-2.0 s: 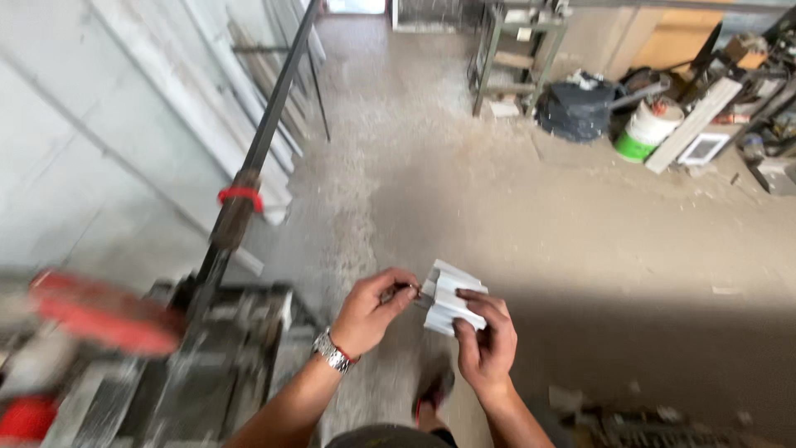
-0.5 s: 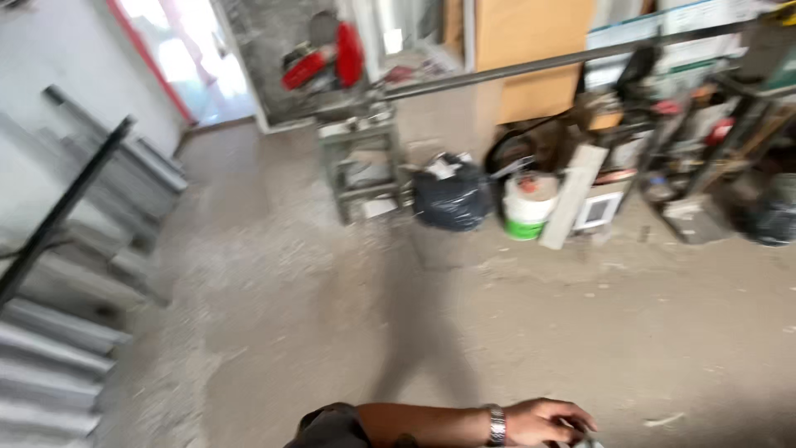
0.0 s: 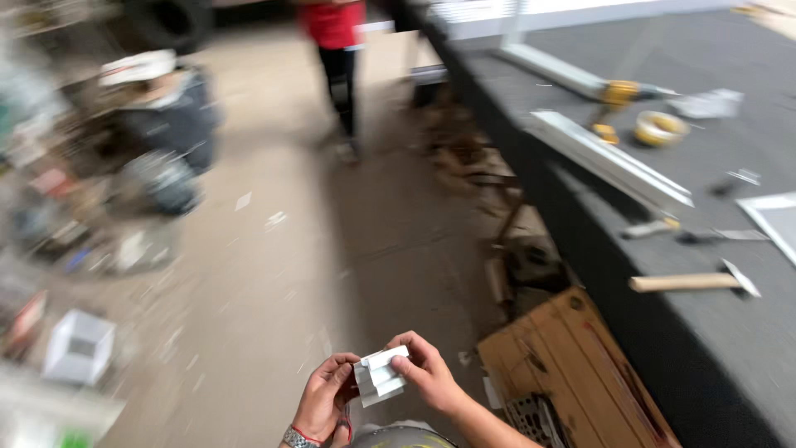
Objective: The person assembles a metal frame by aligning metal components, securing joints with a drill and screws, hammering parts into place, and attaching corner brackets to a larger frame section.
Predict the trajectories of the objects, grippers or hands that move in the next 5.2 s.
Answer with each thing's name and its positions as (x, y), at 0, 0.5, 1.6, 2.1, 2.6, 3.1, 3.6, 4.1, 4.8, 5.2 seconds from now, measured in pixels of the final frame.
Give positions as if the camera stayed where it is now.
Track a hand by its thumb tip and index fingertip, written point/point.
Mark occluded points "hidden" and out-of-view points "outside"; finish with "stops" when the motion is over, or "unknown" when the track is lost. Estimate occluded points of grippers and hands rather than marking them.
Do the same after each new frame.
aluminium corner bracket: (379, 377) (410, 228) (719, 343) (722, 339) (681, 303) (689, 267) (698, 222) (711, 165) stops
aluminium corner bracket: (384, 366) (465, 226) (754, 325) (757, 317) (742, 299) stops
mitred white aluminium profile: (609, 159) (609, 159) (575, 162) (585, 129) (588, 118) (583, 119) (577, 129) (590, 111) (611, 112) (612, 107)
left hand: (350, 363)/(355, 359) (404, 208)/(409, 209) (624, 192)/(649, 177) (611, 129)/(641, 116) (610, 114)/(637, 92) (612, 130)/(639, 111) (605, 145)/(638, 127) (624, 106)/(631, 116) (639, 125)/(661, 82) (623, 126)/(665, 83)
right hand: (391, 356)/(389, 351) (473, 223)/(476, 221) (745, 326)/(746, 336) (750, 326)/(755, 340) (700, 286)/(701, 299) (673, 83)/(671, 86) (682, 113)/(688, 115) (619, 125)/(678, 107) (651, 112)/(672, 136) (640, 115)/(645, 125)

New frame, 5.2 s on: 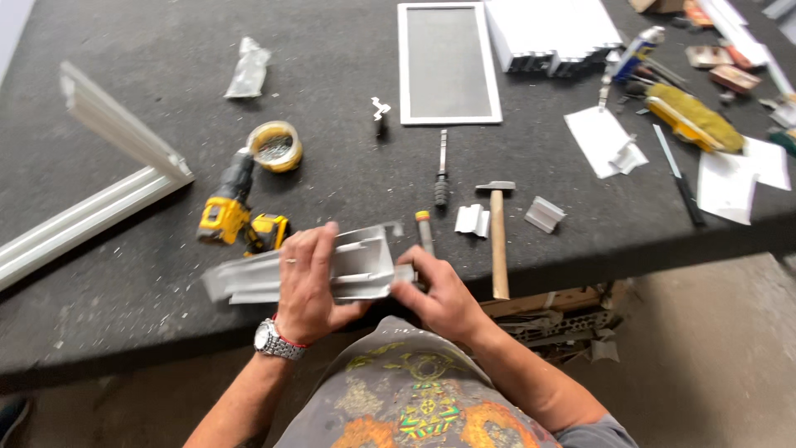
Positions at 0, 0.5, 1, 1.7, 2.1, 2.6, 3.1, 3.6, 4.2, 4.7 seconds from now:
aluminium corner bracket: (471, 220) (471, 220) (471, 220) (461, 233) (416, 249) (418, 247) (407, 245) (403, 234) (378, 213) (347, 221)
mitred white aluminium profile: (308, 268) (309, 278) (314, 273) (310, 266) (304, 268) (300, 269) (295, 265) (291, 259) (283, 247) (275, 255)
left hand: (382, 300)/(338, 226) (373, 344)/(361, 226) (369, 325)/(355, 234) (381, 295)/(361, 219) (394, 295)/(368, 222) (392, 291)/(368, 220) (380, 279)/(359, 210) (377, 275)/(357, 204) (366, 253)/(350, 192) (334, 262)/(321, 199)
right hand: (389, 288)/(396, 276) (363, 316)/(387, 304) (398, 295)/(406, 277) (460, 276)/(471, 187) (401, 293)/(421, 212) (403, 288)/(425, 212) (404, 281)/(412, 212) (388, 274)/(405, 210) (372, 253)/(377, 194) (344, 267)/(342, 195)

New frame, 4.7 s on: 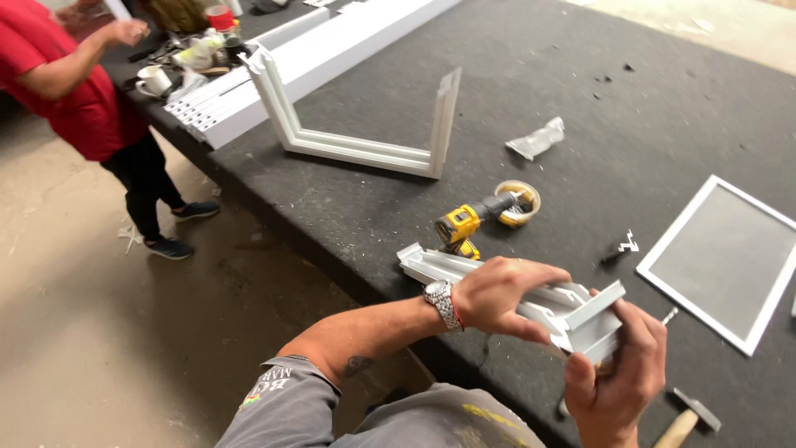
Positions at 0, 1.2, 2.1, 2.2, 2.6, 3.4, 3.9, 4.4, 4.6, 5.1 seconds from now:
aluminium corner bracket: (593, 324) (547, 291) (540, 303) (535, 295) (515, 253) (538, 269) (520, 245) (537, 230) (537, 212) (521, 194)
mitred white aluminium profile: (498, 289) (480, 296) (470, 304) (464, 298) (468, 281) (506, 290) (480, 278) (488, 266) (480, 254) (468, 238)
wooden-handled hammer: (682, 426) (682, 426) (682, 426) (682, 426) (682, 426) (682, 426) (682, 426) (681, 438) (735, 407) (778, 261)
left hand: (548, 340)/(566, 282) (488, 292)/(517, 266) (488, 307)/(515, 263) (479, 303)/(505, 262) (480, 266)/(491, 247) (518, 278)/(548, 250) (505, 262)/(509, 238) (521, 237)/(519, 234) (513, 220)/(496, 223) (494, 204)/(480, 210)
right hand: (577, 359)/(615, 304) (513, 326)/(591, 295) (512, 336)/(583, 304) (508, 338)/(576, 300) (514, 319)/(580, 268) (515, 322)/(541, 281) (702, 375)/(754, 371) (670, 424)/(662, 427) (701, 412)/(728, 372) (703, 336)/(721, 268)

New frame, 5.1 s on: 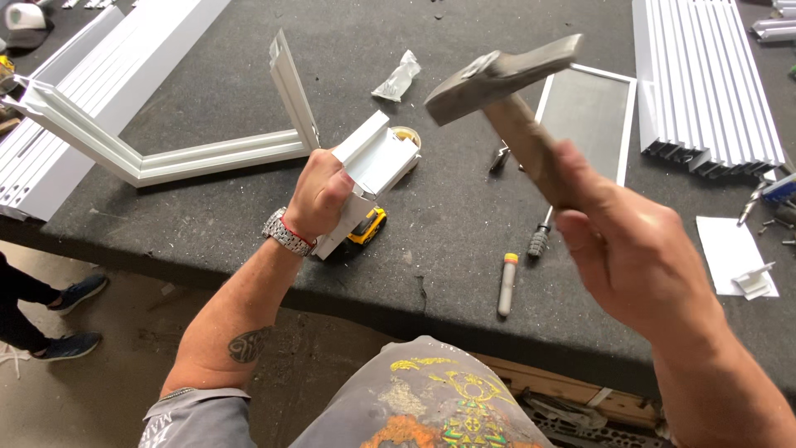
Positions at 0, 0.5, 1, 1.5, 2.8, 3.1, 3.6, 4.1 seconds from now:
aluminium corner bracket: (377, 154) (375, 157) (380, 160) (411, 204) (422, 100) (157, 109) (19, 85) (17, 91)
mitred white aluminium profile: (346, 218) (344, 219) (348, 222) (352, 231) (471, 225) (305, 128) (146, 39) (97, 36)
wooden-handled hammer: (541, 156) (495, 161) (574, 181) (572, 288) hidden (465, 300) hidden hidden
left hand: (353, 175)/(348, 185) (352, 177)/(345, 183) (360, 174)/(354, 187) (385, 222)/(405, 178) (214, 438)/outside (121, 336)/(137, 335) outside outside
right hand: (556, 223)/(547, 159) (532, 227)/(516, 166) (590, 250)/(598, 186) (568, 303)/(581, 278) (482, 295)/(497, 224) (380, 188)/(367, 98) (150, 64)/(135, 17) (141, 64)/(132, 24)

